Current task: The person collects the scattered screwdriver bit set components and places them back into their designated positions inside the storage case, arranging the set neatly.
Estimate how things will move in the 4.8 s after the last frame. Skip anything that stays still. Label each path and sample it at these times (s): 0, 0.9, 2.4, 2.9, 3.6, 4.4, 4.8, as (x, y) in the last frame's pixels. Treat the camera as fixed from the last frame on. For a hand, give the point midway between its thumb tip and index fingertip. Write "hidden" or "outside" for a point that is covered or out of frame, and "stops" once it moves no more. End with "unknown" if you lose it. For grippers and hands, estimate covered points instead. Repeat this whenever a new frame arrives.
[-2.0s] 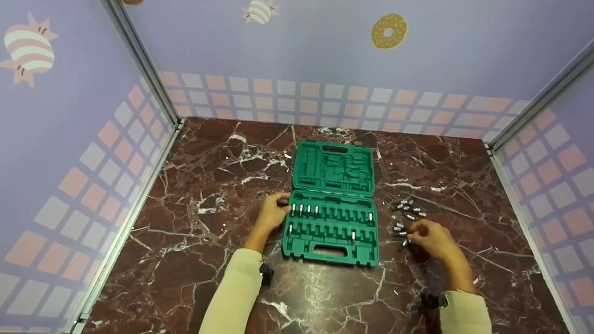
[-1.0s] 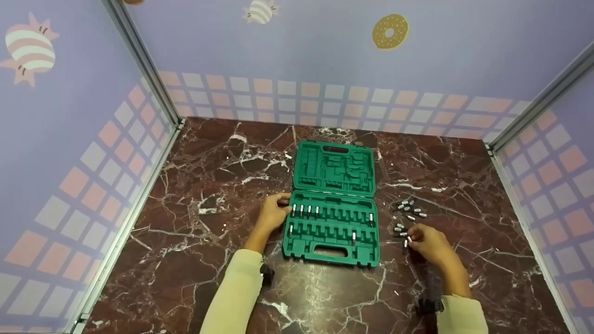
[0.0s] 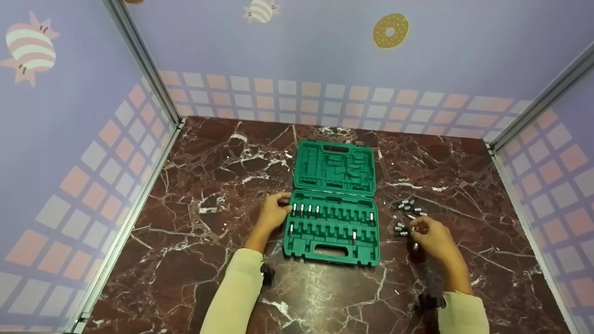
silver and black bit socket: (414, 228) (418, 233) (380, 217) (355, 213) (331, 210) (325, 210) (325, 210)
right hand: (407, 225) (410, 231) (375, 214) (349, 209) (328, 205) (320, 206) (320, 204)

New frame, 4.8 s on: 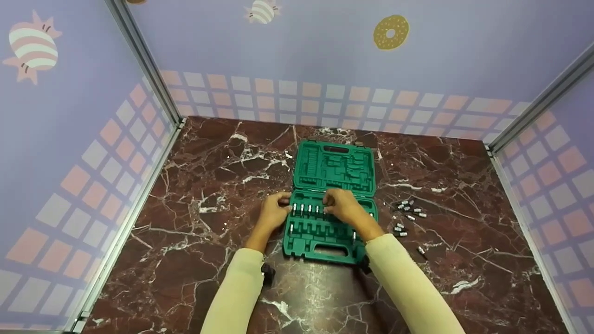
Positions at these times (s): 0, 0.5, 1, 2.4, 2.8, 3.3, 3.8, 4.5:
right hand: (320, 204) (320, 202) (320, 202) (371, 201) (394, 210) (412, 226) (417, 243) (416, 246)

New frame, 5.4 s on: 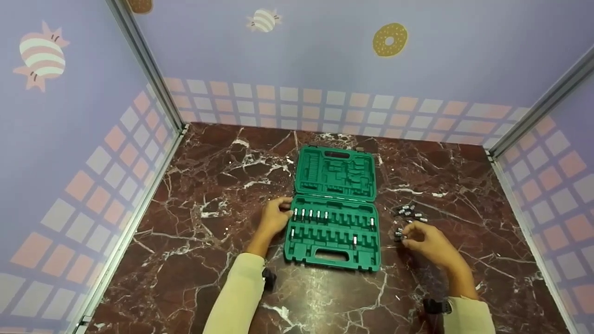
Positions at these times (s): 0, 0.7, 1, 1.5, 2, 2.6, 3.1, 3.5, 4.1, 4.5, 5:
silver and black bit socket: (404, 237) (368, 221) (355, 218) (339, 215) (333, 216) stops
right hand: (399, 235) (363, 218) (350, 214) (334, 211) (329, 211) stops

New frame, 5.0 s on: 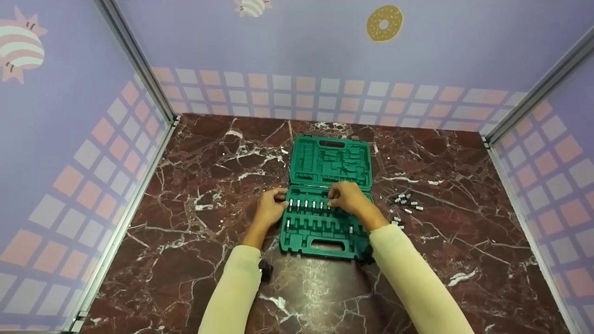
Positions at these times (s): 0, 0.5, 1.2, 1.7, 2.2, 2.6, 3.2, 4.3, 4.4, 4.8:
silver and black bit socket: hidden hidden hidden hidden (397, 227) (398, 228) (398, 227) (364, 210) (360, 209) (348, 205)
right hand: (325, 198) (336, 193) (371, 199) (388, 214) (391, 225) (393, 225) (394, 223) (359, 207) (355, 206) (343, 202)

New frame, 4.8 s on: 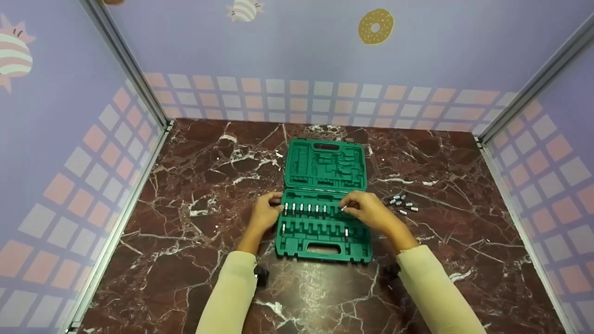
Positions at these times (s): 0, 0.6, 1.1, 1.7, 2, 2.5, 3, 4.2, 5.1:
silver and black bit socket: (343, 208) (335, 208) stops
right hand: (338, 205) (331, 204) (327, 206) (327, 205) (327, 201) (328, 201) (358, 196) (386, 211) (386, 209)

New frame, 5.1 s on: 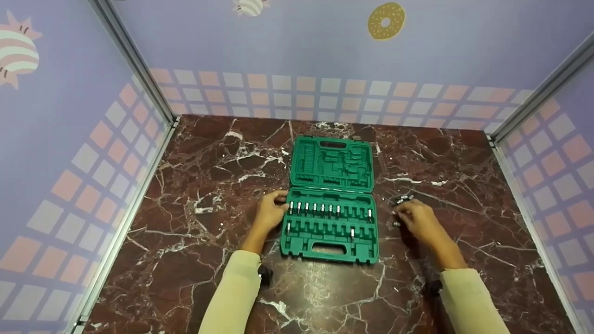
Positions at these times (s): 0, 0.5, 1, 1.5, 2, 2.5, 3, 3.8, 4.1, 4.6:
silver and black bit socket: (394, 213) (386, 213) (363, 210) (348, 208) stops
right hand: (393, 209) (380, 204) (358, 204) (343, 203) (340, 205) (341, 202) (341, 202) (369, 200) (385, 204) (391, 214)

